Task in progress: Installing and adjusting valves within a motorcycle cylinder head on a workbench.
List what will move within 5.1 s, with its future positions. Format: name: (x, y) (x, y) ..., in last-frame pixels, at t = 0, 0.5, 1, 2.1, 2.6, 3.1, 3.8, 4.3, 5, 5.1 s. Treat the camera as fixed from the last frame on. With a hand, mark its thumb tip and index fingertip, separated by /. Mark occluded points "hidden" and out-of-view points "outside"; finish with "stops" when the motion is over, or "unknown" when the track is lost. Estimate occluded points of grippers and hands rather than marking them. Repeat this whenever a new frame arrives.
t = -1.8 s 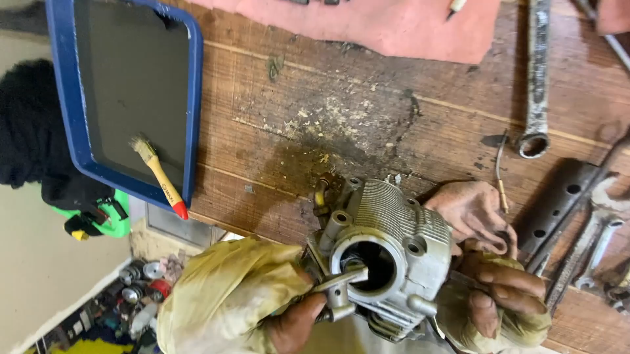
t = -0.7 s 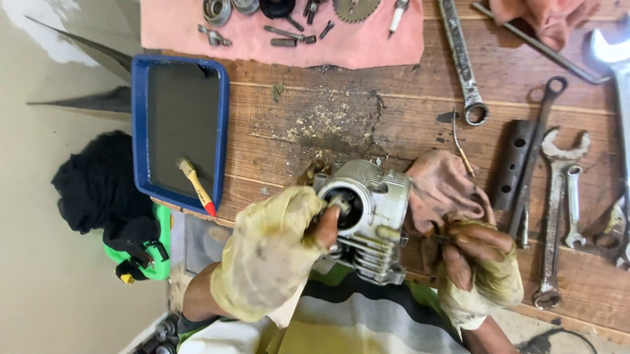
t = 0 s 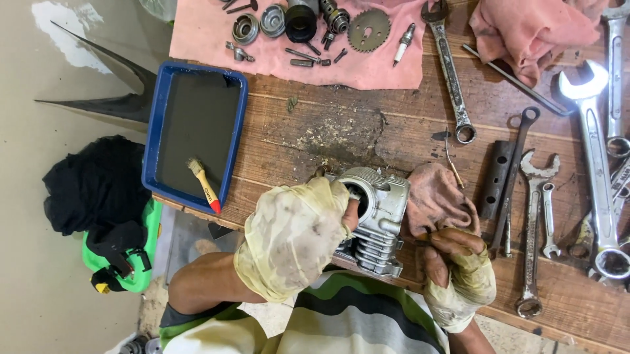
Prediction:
left hand: (356, 200)/(330, 209) (350, 212)/(340, 216) (341, 207)/(325, 219) (351, 195)/(325, 190) (348, 196)/(329, 200) (351, 186)/(337, 191) (367, 213)/(349, 217) (360, 198)/(332, 204) (341, 194)/(334, 213) (328, 193)/(340, 212)
right hand: (436, 248)/(436, 241) (433, 246)/(430, 240) (425, 245)/(425, 239) (417, 246)/(417, 238) (414, 246)/(413, 240) (414, 245)/(412, 240) (415, 243)/(413, 238) (414, 243)/(412, 238) stops

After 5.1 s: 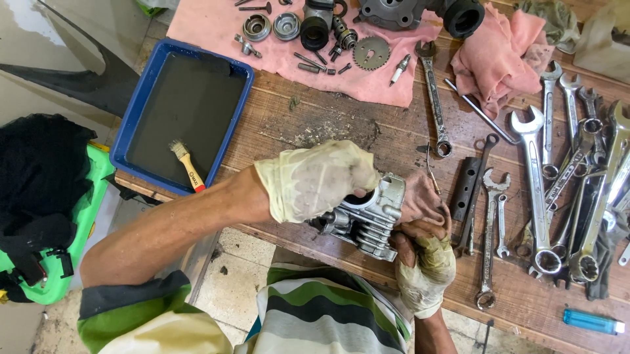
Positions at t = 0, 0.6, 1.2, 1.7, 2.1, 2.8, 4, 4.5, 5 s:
left hand: (350, 174)/(358, 192) (356, 174)/(364, 173) (368, 166)/(347, 184) (393, 175)/(387, 188) (365, 173)/(368, 179) (361, 183)/(352, 184) (380, 192)/(360, 185) (372, 185)/(364, 188) (384, 170)/(356, 176)
right hand: (405, 233)/(402, 229) (445, 234)/(452, 238) (368, 253)/(396, 269) (377, 251)/(383, 260) (380, 254)/(378, 250) (383, 255)/(379, 247) (377, 256)/(378, 260) (374, 252)/(390, 268) (382, 256)/(378, 245)

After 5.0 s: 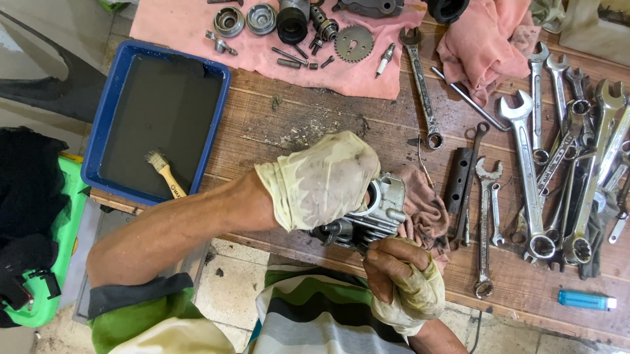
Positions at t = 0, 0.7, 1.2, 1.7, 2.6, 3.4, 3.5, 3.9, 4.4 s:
left hand: (377, 176)/(348, 184) (365, 184)/(366, 190) (354, 182)/(339, 186) (337, 155)/(333, 169) (372, 177)/(355, 175) (367, 160)/(353, 172) (363, 161)/(348, 171) (369, 161)/(345, 190) (344, 193)/(369, 170)
right hand: (380, 262)/(375, 251) (372, 264)/(370, 254) (375, 261)/(373, 256) (369, 268)/(371, 250) (377, 266)/(372, 250) (370, 270)/(371, 250) (369, 270)/(371, 249) (365, 267)/(367, 250) (365, 274)/(369, 251)

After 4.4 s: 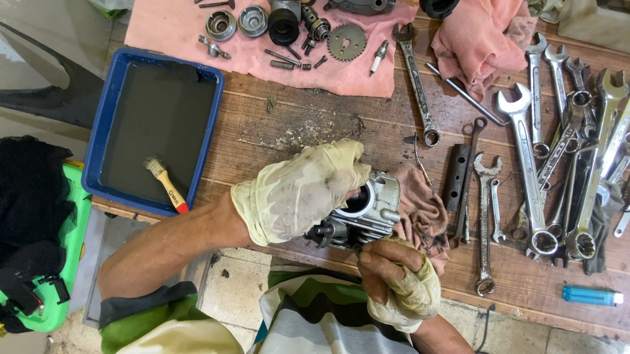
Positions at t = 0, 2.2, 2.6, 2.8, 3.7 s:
finned aluminium cylinder head: (362, 211) (372, 213) (375, 217) (372, 214) (365, 209)
left hand: (338, 194)/(362, 169) (349, 200)/(358, 201) (358, 197)/(366, 204) (360, 187)/(370, 191) (331, 200)/(348, 168)

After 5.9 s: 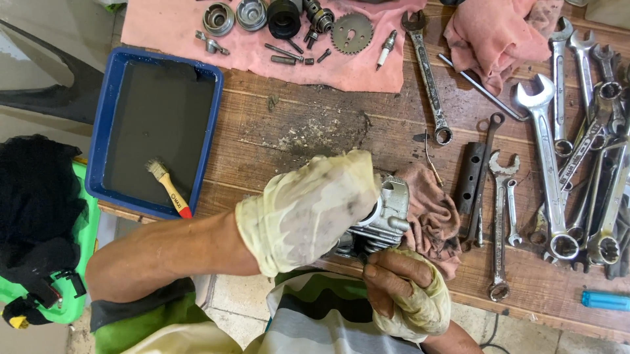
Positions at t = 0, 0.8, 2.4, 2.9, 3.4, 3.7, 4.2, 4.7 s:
metal rocker arm: hidden hidden hidden (364, 186) (349, 197) (352, 193) (370, 198) hidden
short steel rocker shaft pin: hidden hidden (454, 238) (389, 213) (363, 205) (363, 206) (392, 222) (388, 301)
left hand: (379, 234)/(377, 238) (332, 215)/(371, 208) (318, 226)/(344, 199) (317, 233)/(344, 201) (340, 184)/(354, 180) (346, 194)/(360, 182) (351, 192)/(339, 205) (366, 186)/(366, 185)
right hand: (368, 277)/(374, 263) (365, 289)/(372, 268) (467, 249)/(481, 225) (406, 209)/(401, 188) (374, 198)/(371, 176) (370, 194)/(364, 173) (409, 218)/(403, 196) (400, 314)/(410, 307)

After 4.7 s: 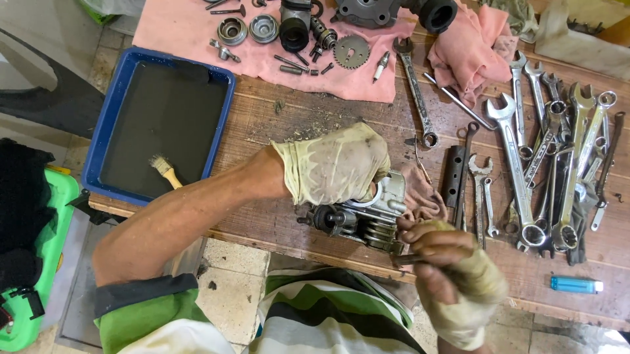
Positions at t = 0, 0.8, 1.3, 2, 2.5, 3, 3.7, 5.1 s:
short steel rocker shaft pin: (407, 260) (374, 256) (381, 260) (393, 258) (390, 257) (393, 257) (393, 255) hidden
left hand: (378, 169)/(377, 169) (360, 179)/(348, 180) (360, 188)/(359, 174) (342, 202)/(352, 180) (354, 186)/(354, 181) (330, 197)/(347, 196) (345, 192)/(357, 189) (353, 188)/(359, 184)
right hand: (416, 272)/(428, 260) (379, 260)/(379, 254) (393, 265)/(388, 259) (403, 260)/(403, 258) (406, 263)/(400, 254) (407, 262)/(401, 254) (407, 261)/(399, 252) (421, 187)/(413, 176)

